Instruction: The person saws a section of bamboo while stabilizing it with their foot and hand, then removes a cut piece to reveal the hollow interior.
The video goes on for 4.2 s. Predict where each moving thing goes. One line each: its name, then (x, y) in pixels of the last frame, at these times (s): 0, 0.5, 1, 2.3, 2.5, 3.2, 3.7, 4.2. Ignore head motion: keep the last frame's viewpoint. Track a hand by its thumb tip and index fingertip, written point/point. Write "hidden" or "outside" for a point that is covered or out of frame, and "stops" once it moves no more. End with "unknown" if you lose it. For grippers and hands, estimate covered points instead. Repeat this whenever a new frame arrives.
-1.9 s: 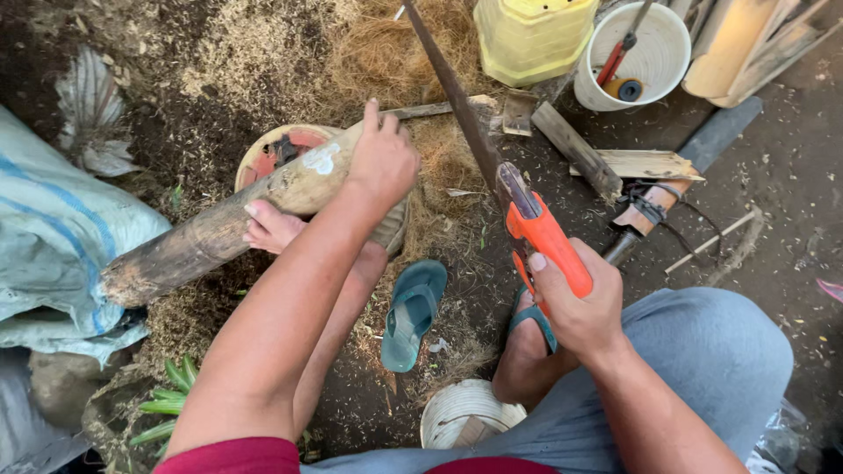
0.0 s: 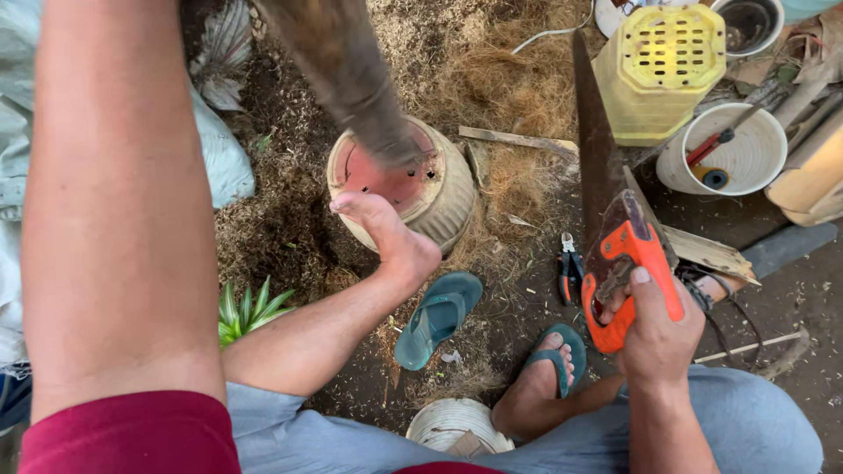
thick bamboo section: hidden (393, 137) (464, 127) (455, 134) (453, 137) (457, 139) (460, 140) (472, 138)
hand saw with orange handle: (613, 204) (617, 201) (516, 193) (515, 200) (496, 202) (458, 207) (462, 210) (475, 202)
right hand: (641, 273)/(628, 280) (634, 283)/(623, 290) (547, 281)/(549, 287) (543, 291)/(544, 295) (524, 297)/(519, 296) (483, 303)/(488, 304) (485, 302)/(490, 301) (503, 295)/(505, 300)

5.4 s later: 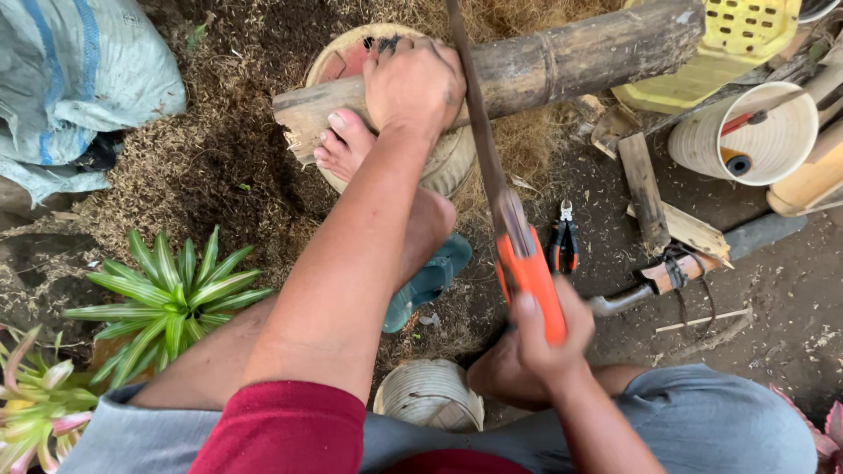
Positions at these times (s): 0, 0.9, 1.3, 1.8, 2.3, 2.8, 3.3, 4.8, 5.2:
thick bamboo section: (494, 79) (495, 85) (498, 81) (496, 85) (503, 75) (499, 82) (493, 83) (483, 92) (480, 88)
hand saw with orange handle: (499, 184) (509, 254) (507, 237) (493, 163) (503, 216) (503, 186) (497, 165) (501, 158) (498, 155)
left hand: (439, 44)/(429, 59) (439, 42)/(429, 54) (440, 41)/(427, 59) (453, 112)/(428, 59) (437, 136)/(421, 53) stops
right hand: (529, 302)/(524, 289) (528, 344)/(526, 317) (525, 341)/(524, 324) (507, 273)/(505, 260) (516, 325)/(520, 311) (520, 305)/(520, 297) (515, 290)/(517, 281) (511, 267)/(517, 275) (514, 261)/(525, 272)

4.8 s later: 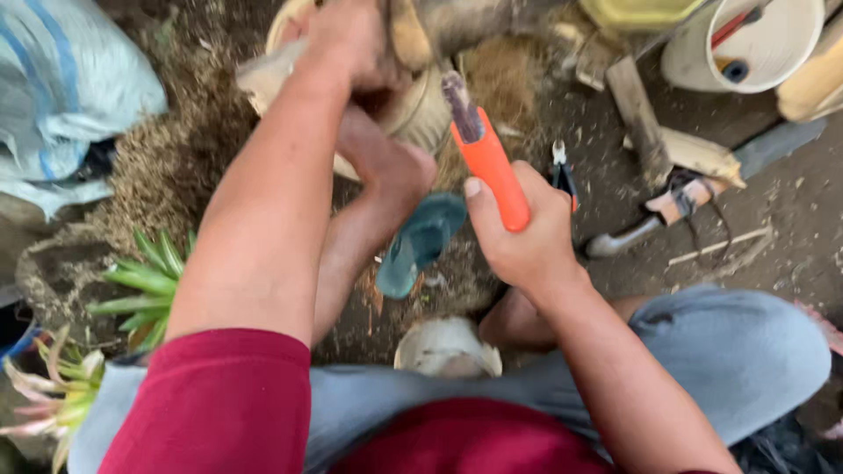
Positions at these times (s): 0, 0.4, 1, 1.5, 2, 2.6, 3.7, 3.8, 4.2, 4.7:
thick bamboo section: (435, 24) (429, 19) (421, 12) outside outside (433, 6) outside outside outside (448, 1)
hand saw with orange handle: (450, 82) (444, 78) (448, 87) (464, 118) (493, 155) (494, 185) (452, 44) (458, 99) (454, 56) (463, 88)
right hand: (483, 197)/(492, 205) (483, 189)/(498, 200) (493, 220)/(497, 222) (501, 249)/(510, 248) (522, 271)/(526, 262) (523, 273)/(521, 267) (488, 198)/(494, 204) (495, 229)/(500, 228) (487, 187)/(492, 197) (494, 205)/(504, 215)

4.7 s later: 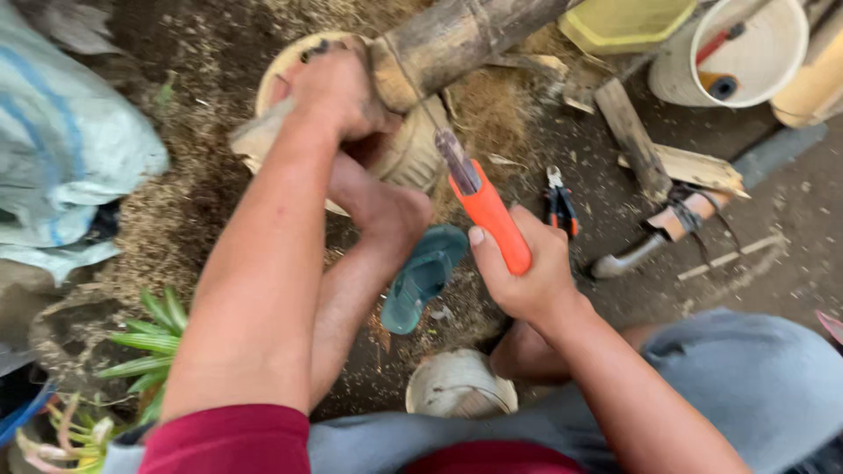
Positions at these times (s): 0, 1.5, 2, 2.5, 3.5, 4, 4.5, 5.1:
thick bamboo section: (428, 50) (428, 38) (414, 49) (418, 39) (418, 61) (406, 45) (422, 46) (430, 41)
hand saw with orange handle: (441, 132) (489, 215) (501, 248) (500, 232) (458, 164) (483, 170) (468, 201) (474, 211)
right hand: (482, 237)/(494, 246) (528, 312)/(529, 304) (545, 344)/(542, 325) (538, 327)/(539, 316) (509, 279)/(515, 279) (537, 289)/(542, 289) (517, 314)/(536, 327) (517, 324)/(525, 312)

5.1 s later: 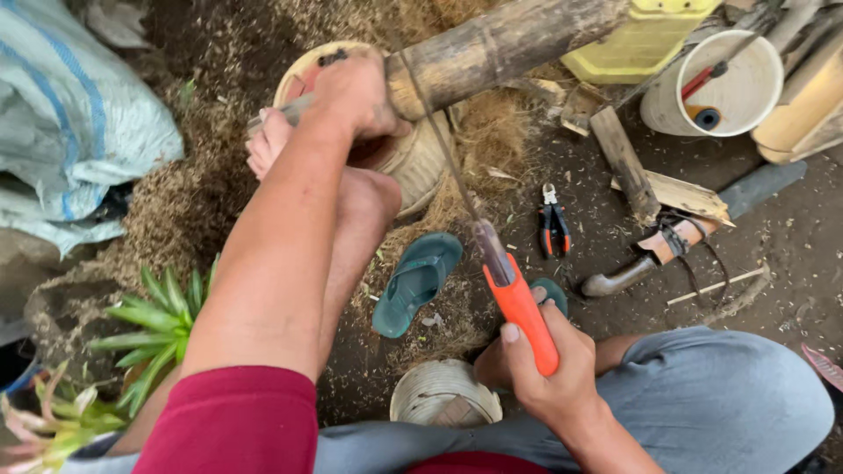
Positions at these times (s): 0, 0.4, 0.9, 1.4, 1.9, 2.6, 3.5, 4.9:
hand saw with orange handle: (477, 220) (489, 193) (498, 272) (485, 216) (477, 190) (464, 165) (487, 222) (451, 128)
left hand: (405, 133)/(367, 65) (408, 137)/(375, 60) (405, 134)/(376, 72) (407, 137)/(378, 68) (407, 130)/(375, 80) (406, 133)/(371, 63) (399, 130)/(362, 61) (404, 139)/(385, 73)
right hand: (511, 327)/(519, 317) (552, 331)/(548, 319) (531, 375)/(533, 370) (519, 314)/(521, 309) (507, 289)/(504, 276) (497, 278)/(500, 275) (530, 320)/(536, 322) (492, 233)/(496, 244)

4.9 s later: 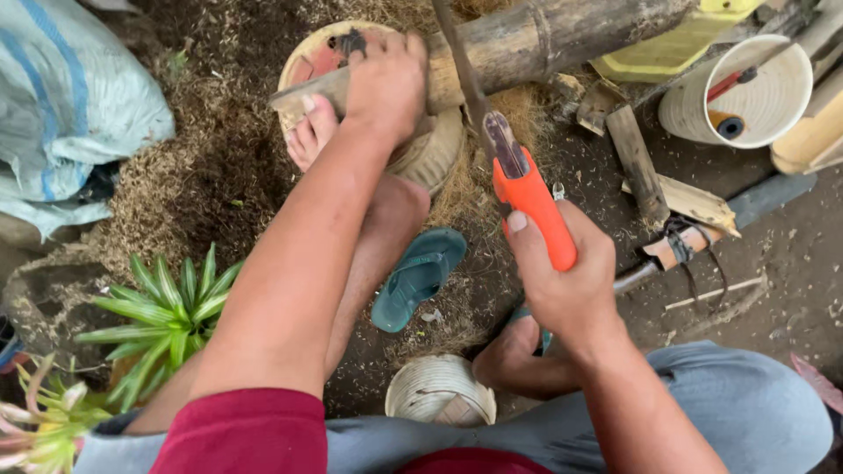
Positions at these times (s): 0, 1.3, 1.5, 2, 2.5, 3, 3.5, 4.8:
thick bamboo section: (487, 54) (490, 49) (494, 42) (476, 54) (487, 65) (494, 57) (501, 65) (504, 59)
hand saw with orange handle: (486, 113) (504, 165) (532, 224) (507, 206) (510, 213) (516, 229) (515, 217) (500, 113)
left hand: (422, 118)/(408, 43) (434, 122)/(410, 32) (433, 121)/(413, 33) (425, 119)/(401, 37) (424, 129)/(407, 40) (438, 128)/(415, 51) (435, 133)/(416, 61) (443, 131)/(420, 53)
right hand: (521, 230)/(523, 241) (529, 281)/(536, 289) (556, 319)/(556, 305) (544, 323)/(546, 317) (542, 334)/(543, 329) (539, 355)/(539, 347) (542, 329)/(545, 332) (539, 243)/(535, 250)

